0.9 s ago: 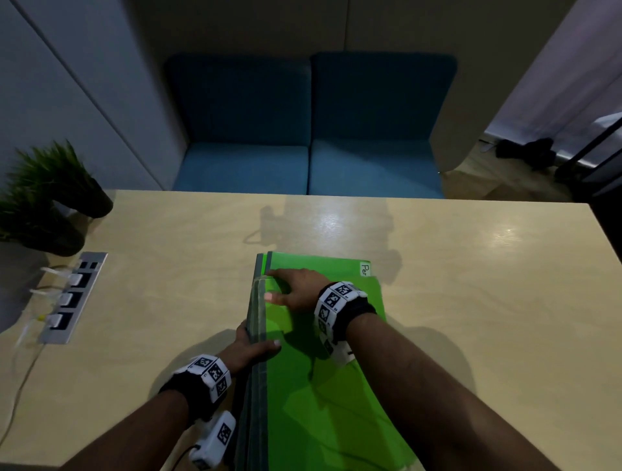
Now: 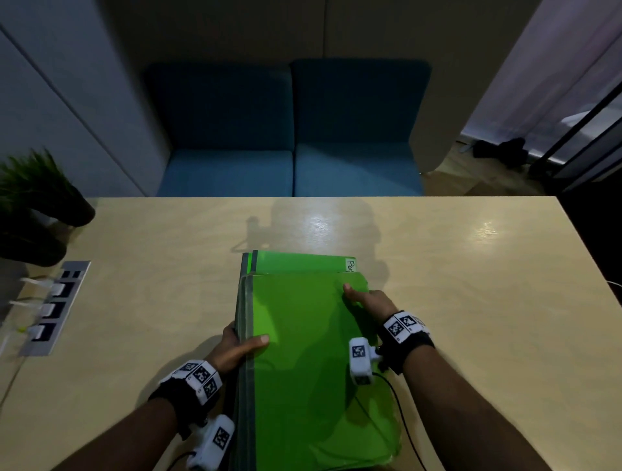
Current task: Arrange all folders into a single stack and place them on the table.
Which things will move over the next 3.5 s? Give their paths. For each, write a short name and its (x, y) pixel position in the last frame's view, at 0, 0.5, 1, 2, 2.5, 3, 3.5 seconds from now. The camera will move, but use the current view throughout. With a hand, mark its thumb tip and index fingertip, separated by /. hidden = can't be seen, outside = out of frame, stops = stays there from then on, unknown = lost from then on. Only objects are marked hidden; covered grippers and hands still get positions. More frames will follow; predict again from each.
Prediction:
stack of green folders: (311, 359) (311, 308) (310, 241) (311, 241) (314, 245) (315, 248) (266, 268)
left hand: (278, 339)/(240, 319) (272, 319)/(246, 271) (265, 315)/(245, 265) (269, 299)/(204, 215) (273, 291)/(219, 224) (276, 319)/(253, 281) (211, 264)/(195, 245)
right hand: (342, 285)/(348, 303) (355, 252)/(364, 239) (395, 232)/(376, 210) (461, 148)/(408, 132) (423, 202)/(378, 198) (369, 265)/(364, 230) (308, 239)/(311, 251)

